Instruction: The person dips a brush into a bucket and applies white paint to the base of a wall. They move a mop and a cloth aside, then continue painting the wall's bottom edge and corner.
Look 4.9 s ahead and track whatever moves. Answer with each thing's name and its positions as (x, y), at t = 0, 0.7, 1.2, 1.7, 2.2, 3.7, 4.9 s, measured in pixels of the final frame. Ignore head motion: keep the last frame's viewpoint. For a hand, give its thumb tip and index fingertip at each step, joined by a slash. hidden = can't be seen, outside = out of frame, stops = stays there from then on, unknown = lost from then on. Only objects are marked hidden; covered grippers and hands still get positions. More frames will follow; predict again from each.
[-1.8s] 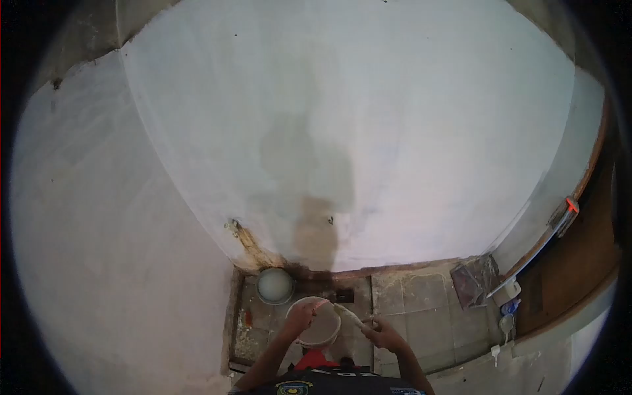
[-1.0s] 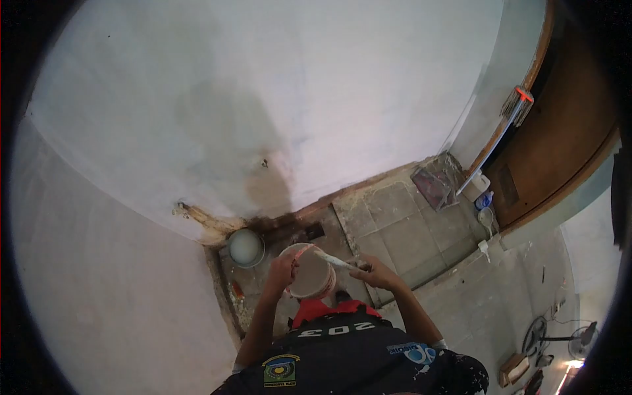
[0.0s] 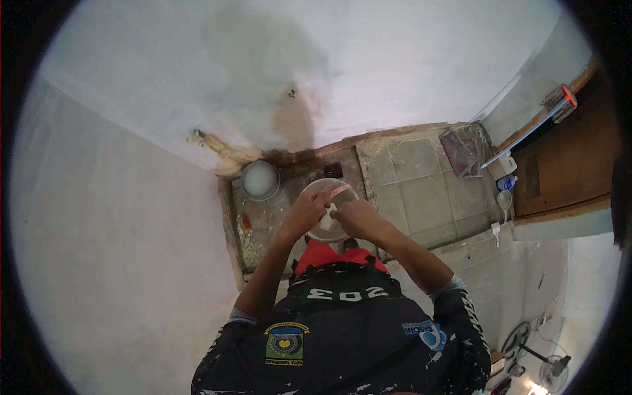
white paint bucket with red handle: (329, 208) (371, 202) (408, 170) (449, 107) (473, 88) (471, 128) (476, 134)
paintbrush: (329, 216) hidden hidden hidden hidden (472, 131) (477, 137)
mop with blue handle: (534, 126) (534, 126) (534, 126) (534, 126) (534, 126) (534, 126) (513, 144)
left hand: (329, 186)/(328, 204) (375, 173)/(365, 197) (417, 145)/(406, 166) (461, 108)/(450, 118) (478, 82)/(471, 91) (468, 121)/(466, 126) (474, 126)/(472, 131)
right hand: (343, 219)/(339, 215) (342, 203)/(339, 197) (374, 186)/(375, 180) (425, 135)/(423, 130) (501, 116)/(499, 115) (472, 156)/(474, 152) (471, 164)/(474, 165)

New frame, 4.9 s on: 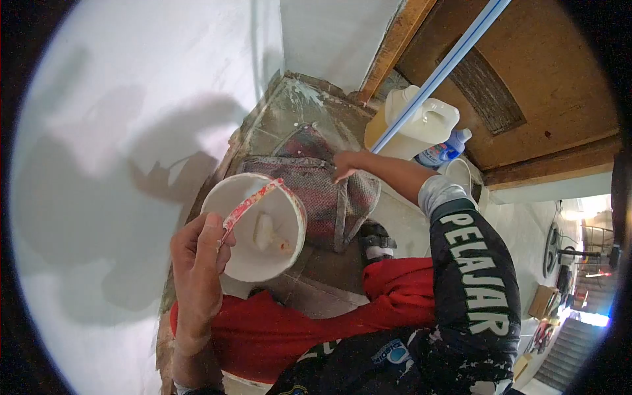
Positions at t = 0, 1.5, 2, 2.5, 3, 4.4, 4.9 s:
white paint bucket with red handle: (254, 226) (263, 209) (284, 210) (287, 198) (250, 239) (285, 221) (289, 211)
paintbrush: (270, 237) (279, 216) (293, 228) (275, 243) (257, 258) (292, 239) hidden
mop with blue handle: (446, 66) (512, 106) (579, 155) (605, 242) (606, 236) (582, 159) (597, 148)
left hand: (211, 212)/(229, 238) (226, 203)/(237, 227) (258, 200)/(258, 202) (249, 189)/(246, 191) (237, 222)/(237, 225) (257, 204)/(253, 199) (254, 196)/(257, 216)
right hand: (337, 184)/(346, 172) (394, 203)/(406, 192) (425, 239)/(431, 234) unknown

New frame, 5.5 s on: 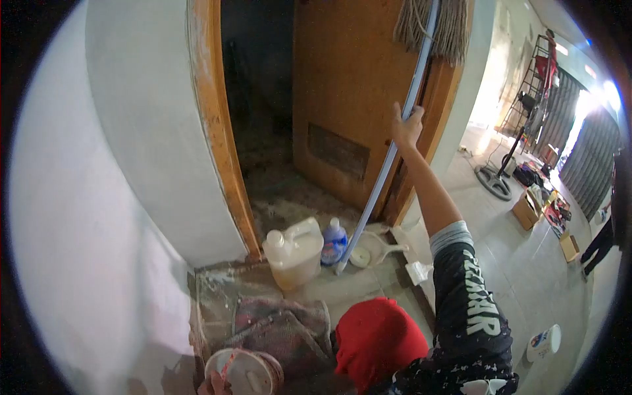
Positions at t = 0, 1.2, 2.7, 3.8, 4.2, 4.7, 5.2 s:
white paint bucket with red handle: (244, 374) (223, 385) outside (231, 380) (234, 392) outside (242, 393)
paintbrush: hidden (234, 386) hidden hidden (244, 388) (250, 392) (254, 389)
mop with blue handle: (403, 120) (330, 207) (330, 207) (278, 285) (316, 278) (347, 211) (413, 117)
red and grey woven cloth: (281, 333) (277, 335) hidden (364, 296) stops
left hand: (220, 375)/(225, 376) (204, 385)/outside outside (204, 385)/(225, 391) (210, 392)/outside (214, 391)/outside (215, 390)/outside
right hand: (395, 102)/(412, 105) (300, 334)/(296, 303) outside (288, 294)/(307, 310) (326, 244)/(324, 251) (353, 170)/(347, 187) (426, 47)/(410, 69)

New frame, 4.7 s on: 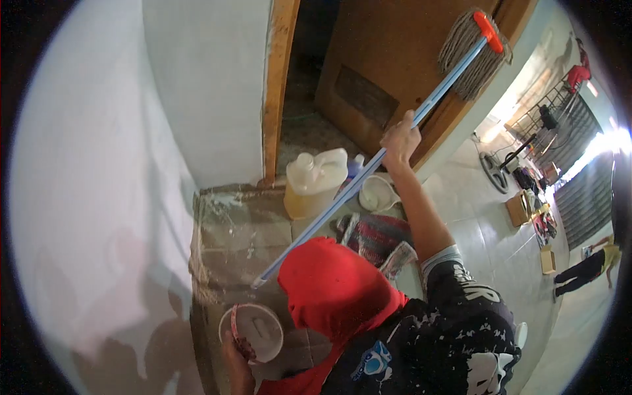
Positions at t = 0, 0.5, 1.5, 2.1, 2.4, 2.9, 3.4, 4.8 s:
white paint bucket with red handle: (252, 333) (254, 329) (252, 317) (253, 324) (252, 324) (235, 332) (236, 338) (246, 332)
mop with blue handle: (390, 146) (456, 86) (442, 79) (421, 101) (420, 104) (416, 97) (409, 86) (409, 86)
left hand: (223, 327)/(243, 337) (225, 325)/(244, 334) (225, 319)/(238, 326) (218, 326)/(237, 337) (219, 327)/(238, 336) (227, 324)/(238, 338) (220, 339)/(227, 349) (224, 341)/(226, 346)
right hand: (408, 109)/(400, 123) (494, 37)/(475, 47) (450, 62)/(437, 73) (415, 91)/(428, 98) (413, 97)/(428, 101) (282, 261)/(275, 263) (266, 337)/(260, 337) (257, 318)/(255, 319)

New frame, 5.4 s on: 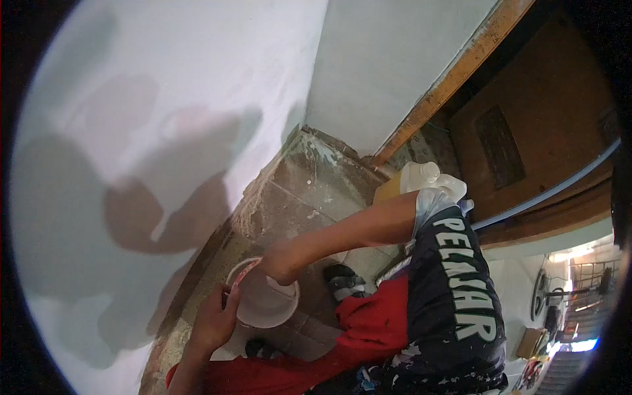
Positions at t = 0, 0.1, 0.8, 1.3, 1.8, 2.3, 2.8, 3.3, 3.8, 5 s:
white paint bucket with red handle: (263, 293) (263, 293) (263, 293) (262, 294) (253, 296) (269, 286) (278, 277) stops
paintbrush: (279, 284) (277, 283) (283, 283) (283, 280) (294, 267) (327, 148) (354, 178) (356, 176) stops
left hand: (236, 287)/(231, 293) (236, 286)/(230, 293) (237, 288)/(231, 294) (235, 288)/(230, 293) (224, 288)/(223, 292) (242, 286)/(232, 282) (247, 278)/(243, 270) stops
right hand: (285, 273)/(284, 268) (283, 273)/(282, 268) (285, 272)/(286, 264) (292, 268)/(298, 258) (313, 249)/(319, 253) (339, 169)/(329, 166) (347, 183)/(346, 186) (348, 181)/(347, 183) (346, 180)/(344, 181) (347, 174)/(344, 177)

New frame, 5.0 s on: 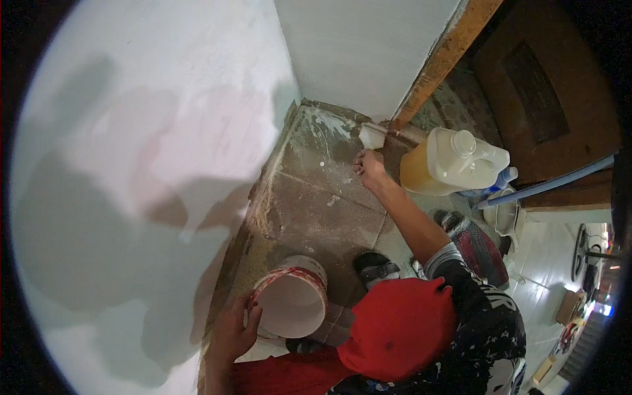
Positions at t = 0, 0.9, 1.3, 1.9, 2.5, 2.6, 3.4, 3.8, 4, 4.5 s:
paintbrush: (370, 144) (372, 134) (372, 140) (372, 139) (356, 149) (357, 146) (354, 143) (357, 131) (352, 139) (348, 138)
right hand: (363, 148)/(360, 153) (364, 146)/(361, 148) (362, 148)/(360, 152) (362, 147)/(360, 151) (348, 155)/(345, 159) (348, 152)/(345, 156) (346, 148)/(344, 151) (348, 138)/(346, 140) (343, 144)/(341, 147) (340, 142)/(337, 143)

